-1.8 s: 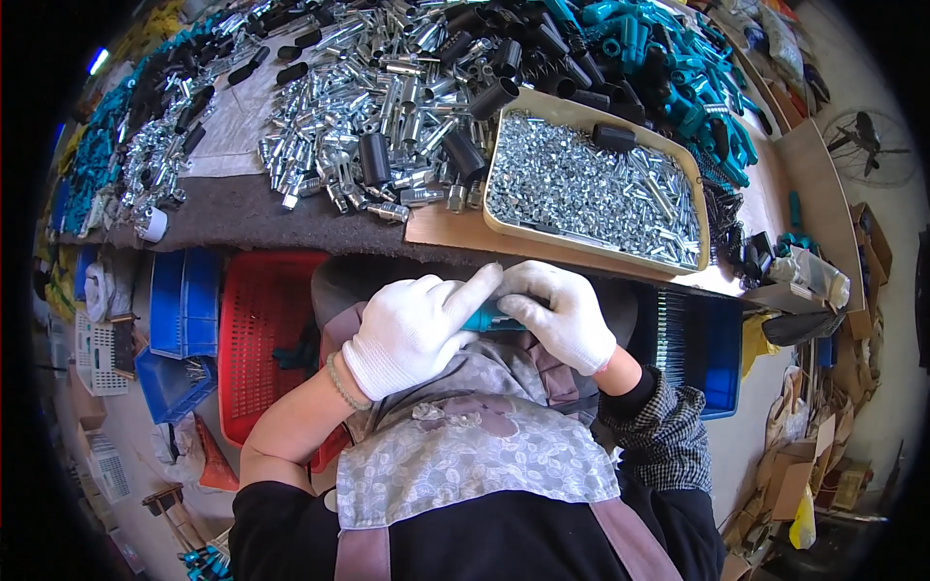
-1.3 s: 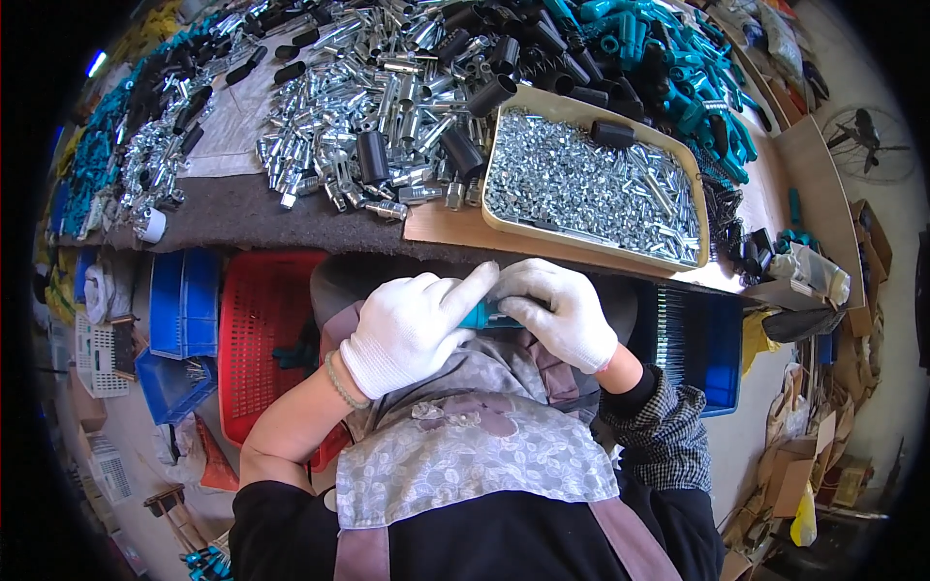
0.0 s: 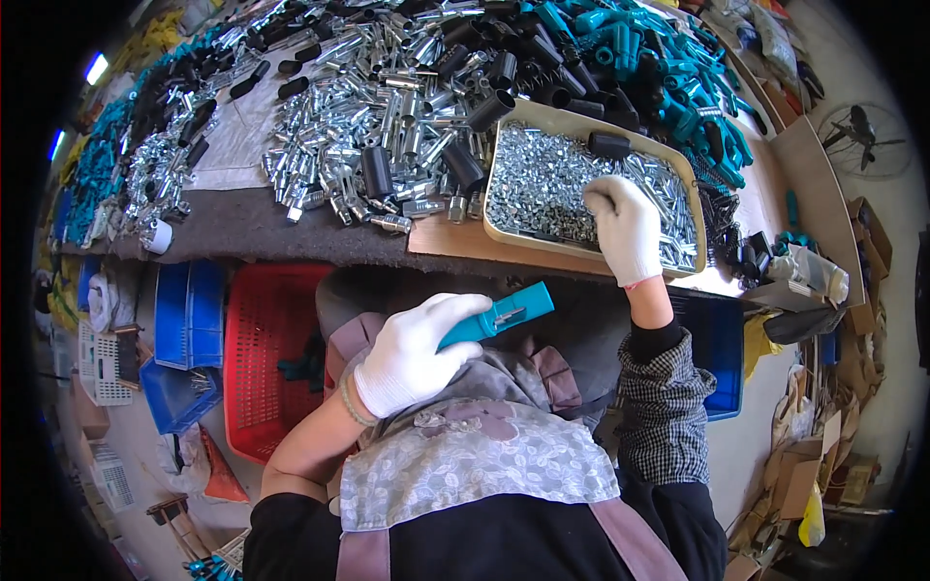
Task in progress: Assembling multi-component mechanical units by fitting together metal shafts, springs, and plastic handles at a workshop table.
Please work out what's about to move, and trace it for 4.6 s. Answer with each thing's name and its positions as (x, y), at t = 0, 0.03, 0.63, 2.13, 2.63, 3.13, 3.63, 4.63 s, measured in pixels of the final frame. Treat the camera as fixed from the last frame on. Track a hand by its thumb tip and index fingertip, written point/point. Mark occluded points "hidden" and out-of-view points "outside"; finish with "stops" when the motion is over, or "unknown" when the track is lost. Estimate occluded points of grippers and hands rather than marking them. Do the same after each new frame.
teal barrel with metal shaft: (491, 318) (490, 315) (468, 289) (498, 330) (511, 342) (508, 345) (481, 303) (469, 302)
black plastic sleeve: (376, 171) (376, 171) (376, 171) (536, 281) (547, 332) (535, 337) (493, 287) (509, 282)
dark coil spring: hidden hidden hidden hidden hidden hidden (543, 244) (553, 261)
left hand: (471, 348)/(484, 303) (471, 348)/(482, 301) (457, 312)/(463, 279) (485, 319)/(508, 309) (553, 367)/(535, 317) (529, 354)/(540, 312) (499, 315)/(494, 282) (516, 319)/(499, 266)
right hand: (588, 199)/(587, 196) (597, 192)/(594, 188) (477, 296)/(484, 279) (570, 285)/(555, 264) (594, 308)/(589, 300) (690, 190)/(693, 184) (552, 258)/(547, 244) (713, 129)/(730, 126)

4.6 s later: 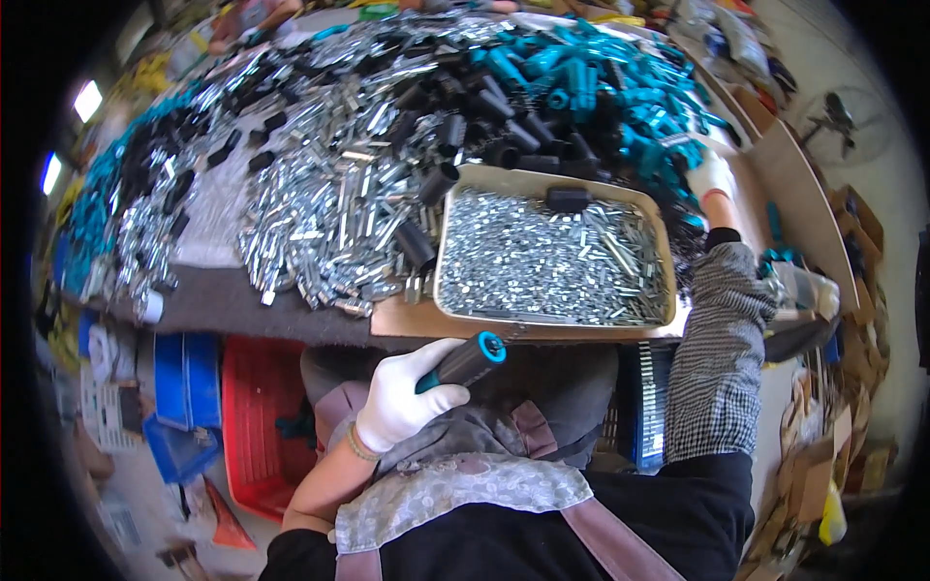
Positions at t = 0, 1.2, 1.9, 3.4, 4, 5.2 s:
teal barrel with metal shaft: (430, 382) (405, 431) (391, 444) (388, 450) (401, 452) (427, 410)
black plastic sleeve: (465, 362) (442, 419) (431, 446) (413, 449) (422, 450) (451, 446)
teal and black pistol-grip handle: hidden (528, 392) (515, 384) (481, 443) (484, 440) (480, 463)
left hand: (474, 397)/(460, 343) (437, 446)/(438, 399) (416, 459)/(424, 439) (394, 448)/(399, 431) (412, 456)/(414, 435) (276, 309)/(264, 300)
right hand: (682, 157)/(701, 149) (553, 374)/(496, 359) (489, 445)/(462, 446) (474, 408)/(450, 386) (467, 408)/(449, 395) (423, 428)/(410, 394)

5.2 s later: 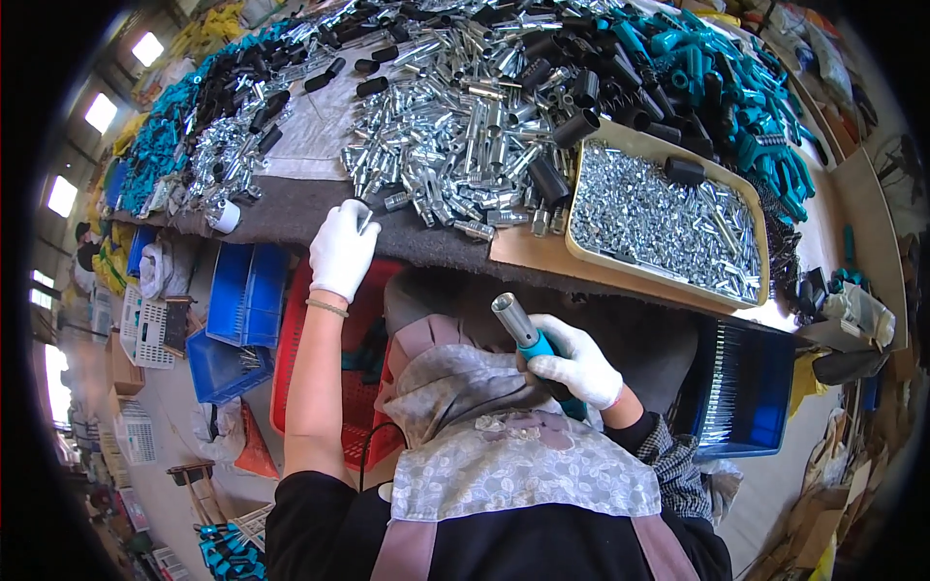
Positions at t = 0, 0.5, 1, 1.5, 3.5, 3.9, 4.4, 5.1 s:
teal barrel with metal shaft: (533, 346) (541, 346) (543, 388) (567, 365) (566, 347) hidden hidden hidden
teal and black pistol-grip handle: (575, 408) (627, 370) (580, 403) (643, 372) (651, 373) (643, 357) (632, 334) (539, 362)
silver metal nozzle fitting: (363, 219) (490, 287) (511, 354) (528, 336) hidden hidden hidden hidden
left hand: (376, 226)/(363, 216) (498, 294)/(491, 270) (512, 383)/(544, 357) (513, 353)/(540, 335) (574, 326)/(571, 309) (613, 396)/(619, 406) (588, 335)/(605, 324) (578, 493)/(584, 490)
right hand: (530, 361)/(514, 328) (519, 353)/(526, 308) (581, 389)/(533, 398) (555, 373)/(542, 354) (539, 372)/(558, 341) (536, 400)/(525, 381) (534, 360)/(538, 334) (525, 422)/(516, 395)

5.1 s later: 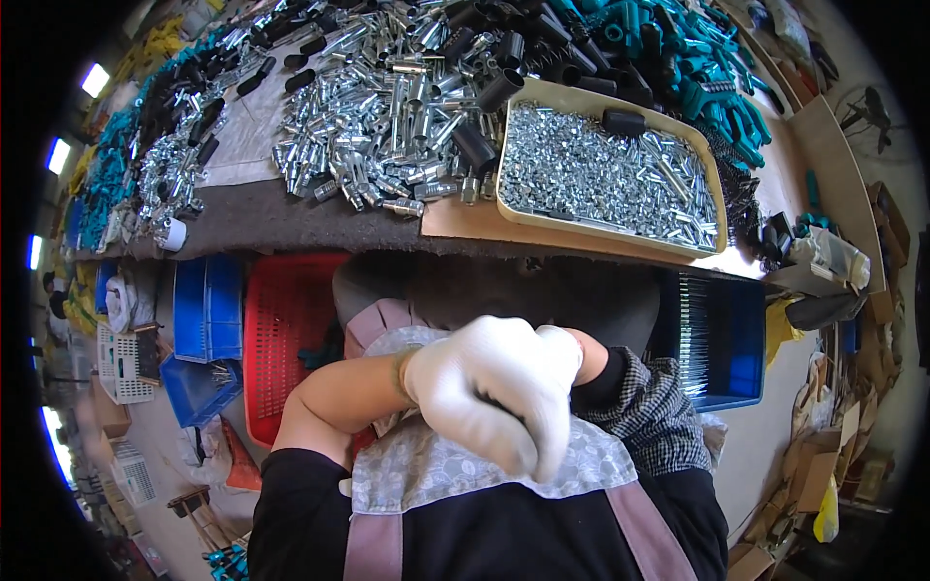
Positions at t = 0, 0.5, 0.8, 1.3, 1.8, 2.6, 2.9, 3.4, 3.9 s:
teal barrel with metal shaft: hidden (519, 313) (493, 301) hidden hidden hidden hidden (279, 281) hidden
black plastic sleeve: hidden (480, 330) hidden hidden hidden hidden hidden (257, 297) hidden
teal and black pistol-grip handle: (486, 334) (434, 355) (469, 337) (479, 329) hidden hidden hidden (219, 332) hidden
silver metal nozzle fitting: hidden (551, 298) hidden hidden hidden hidden hidden (299, 267) hidden
left hand: (515, 477)/(525, 472) (436, 382)/(456, 323) (470, 354)/(472, 318) (480, 346)/(476, 318) (488, 333)/(479, 323) (489, 332)/(478, 322) (494, 324)/(488, 315) (236, 354)/(233, 333) (319, 385)/(317, 386)
right hand: (474, 399)/(460, 371) (568, 269)/(547, 272) (480, 305)/(479, 301) (468, 276)/(464, 272) (469, 295)/(465, 291) (470, 296)/(467, 297) (482, 293)/(491, 283) (542, 289)/(531, 291) (489, 320)/(482, 322)

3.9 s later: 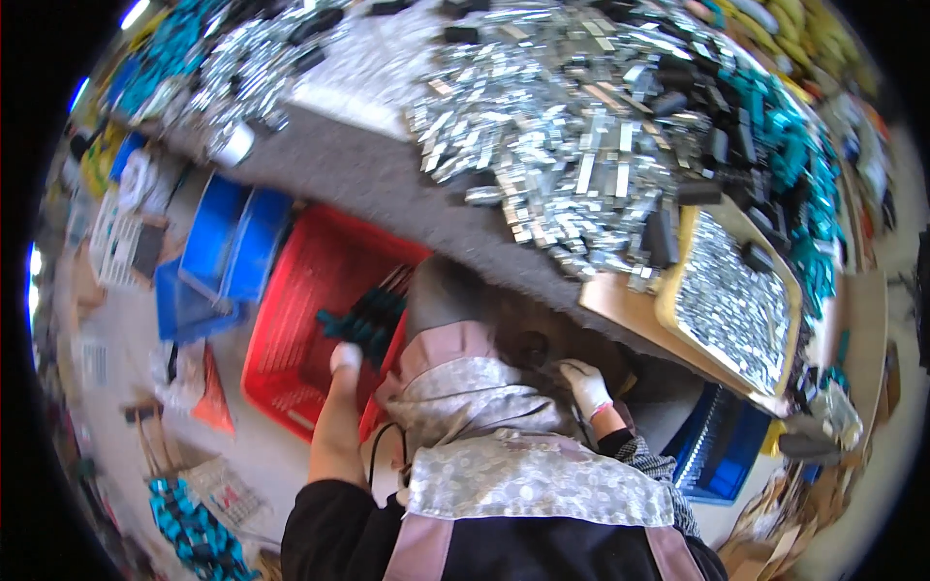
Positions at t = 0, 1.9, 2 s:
silver metal tube: hidden (624, 108) (643, 115)
left hand: (330, 354)/(325, 352) (574, 156)/(569, 142) (573, 153)/(570, 139)
right hand: (547, 366)/(537, 363) (649, 141)/(646, 123) (662, 139)/(664, 115)

